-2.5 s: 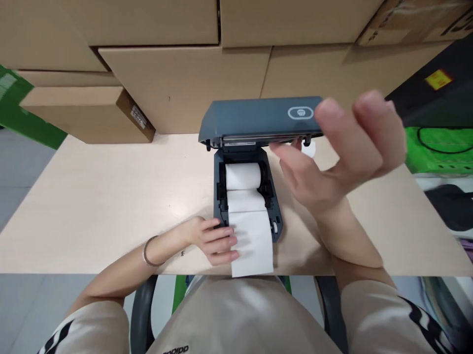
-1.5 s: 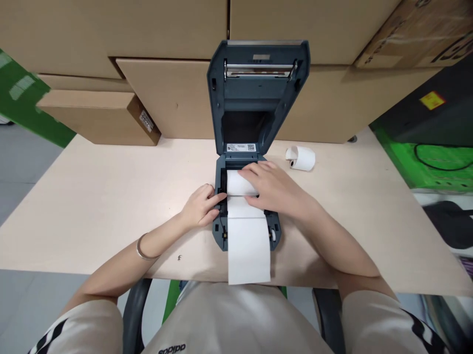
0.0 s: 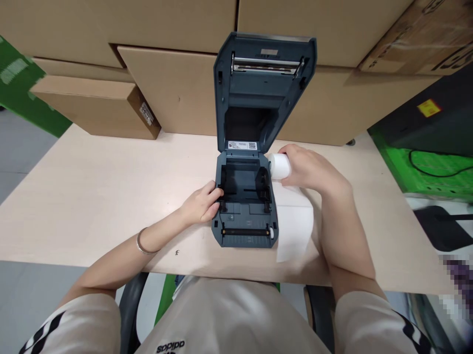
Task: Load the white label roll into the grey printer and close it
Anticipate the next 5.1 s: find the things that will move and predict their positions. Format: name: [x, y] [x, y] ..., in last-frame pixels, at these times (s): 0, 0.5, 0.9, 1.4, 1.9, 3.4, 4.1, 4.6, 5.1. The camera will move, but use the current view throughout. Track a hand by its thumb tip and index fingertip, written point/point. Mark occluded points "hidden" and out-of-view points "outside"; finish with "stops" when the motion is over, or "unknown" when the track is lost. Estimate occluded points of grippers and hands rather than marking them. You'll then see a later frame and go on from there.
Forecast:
large white label roll: [281, 166] [280, 170] [273, 173] stops
small white paper roll: [306, 159] [306, 159] [295, 159] [303, 167] [257, 179] [220, 185] [237, 186] [238, 190] [242, 189]
right hand: [286, 179]/[280, 160] [280, 166]/[273, 152] [295, 171]/[294, 153] [294, 176]/[296, 164] [269, 179]/[261, 163] [249, 187]/[245, 143] [263, 209]/[255, 216] [241, 245]/[227, 241] [271, 295]/[250, 280]

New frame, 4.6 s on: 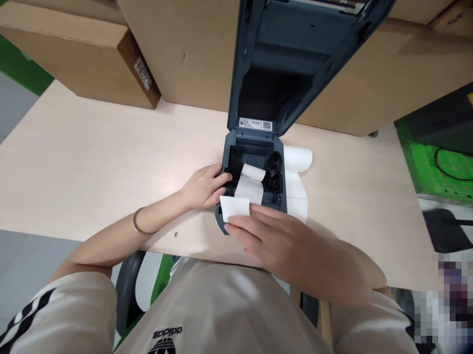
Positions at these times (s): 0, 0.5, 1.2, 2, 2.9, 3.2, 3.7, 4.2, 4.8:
left hand: [227, 190]/[230, 182] [226, 190]/[233, 180] [226, 190]/[237, 178] [241, 239]/[250, 226] [241, 239]/[247, 228] [241, 241]/[243, 227] [244, 237]/[250, 225] [246, 242]/[258, 220] [238, 261]/[251, 247]
right hand: [248, 235]/[232, 229] [276, 289]/[253, 271] [295, 280]/[260, 275] [291, 174]/[298, 172] [286, 183]/[273, 190] [286, 185]/[269, 190] [286, 183]/[274, 190] [285, 183]/[273, 190] [321, 104]/[299, 80]

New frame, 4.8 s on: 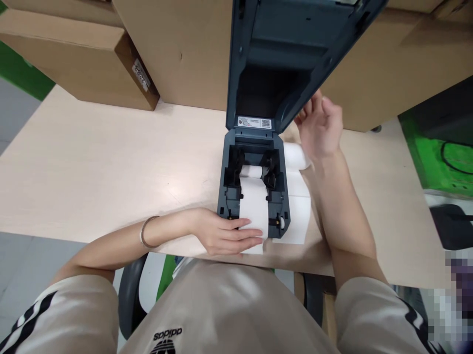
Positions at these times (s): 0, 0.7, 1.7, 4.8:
grey printer lid: [290, 57] [296, 51] [263, 179] [291, 54]
left hand: [239, 261]/[252, 246] [246, 248]/[258, 243] unknown
right hand: [320, 99]/[297, 76] [313, 104]/[282, 95] [270, 199]/[252, 139] unknown

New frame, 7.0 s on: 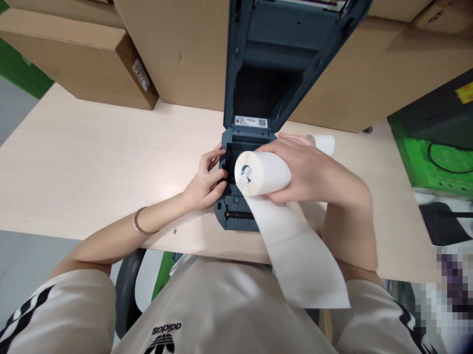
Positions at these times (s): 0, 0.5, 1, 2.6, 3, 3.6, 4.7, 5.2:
grey printer lid: [284, 57] [284, 57] [284, 57] [310, 67] [258, 172] [257, 174] [258, 171] hidden
large white label roll: [263, 173] [248, 159] [248, 247] stops
right hand: [267, 192]/[254, 160] [249, 171]/[243, 147] [217, 225]/[234, 186] [293, 112]/[281, 73] [269, 193]/[254, 132] [262, 202]/[247, 143] [259, 218]/[231, 195] unknown

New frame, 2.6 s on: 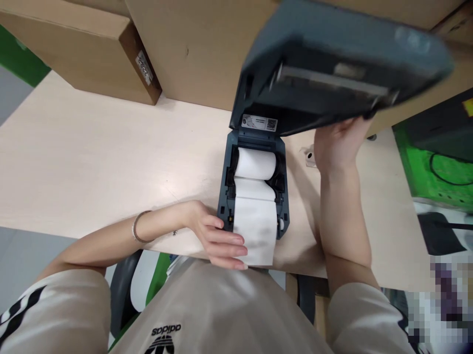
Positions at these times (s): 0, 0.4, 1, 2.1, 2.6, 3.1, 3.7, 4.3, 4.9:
grey printer lid: [329, 71] [267, 178] [264, 180] [267, 178] hidden hidden [298, 65] stops
large white label roll: [256, 164] [256, 164] [256, 164] [256, 164] [256, 164] [256, 164] [254, 165] [258, 162] [314, 152]
right hand: [306, 118]/[294, 75] [276, 200]/[263, 136] [267, 208]/[255, 147] [265, 225]/[237, 200] unknown

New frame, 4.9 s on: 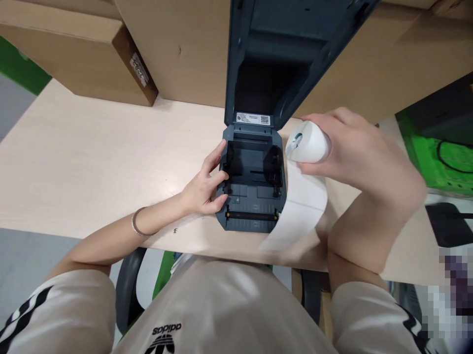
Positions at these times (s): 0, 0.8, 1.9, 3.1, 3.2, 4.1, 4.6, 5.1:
large white label roll: [307, 144] [295, 154] stops
left hand: [228, 201]/[234, 181] [228, 198]/[235, 181] [227, 199]/[234, 182] [228, 199]/[236, 181] [228, 199]/[236, 180] [229, 203]/[234, 182] [226, 198]/[241, 177] [238, 233]/[245, 227]
right hand: [301, 162]/[297, 127] [287, 162]/[279, 135] unknown

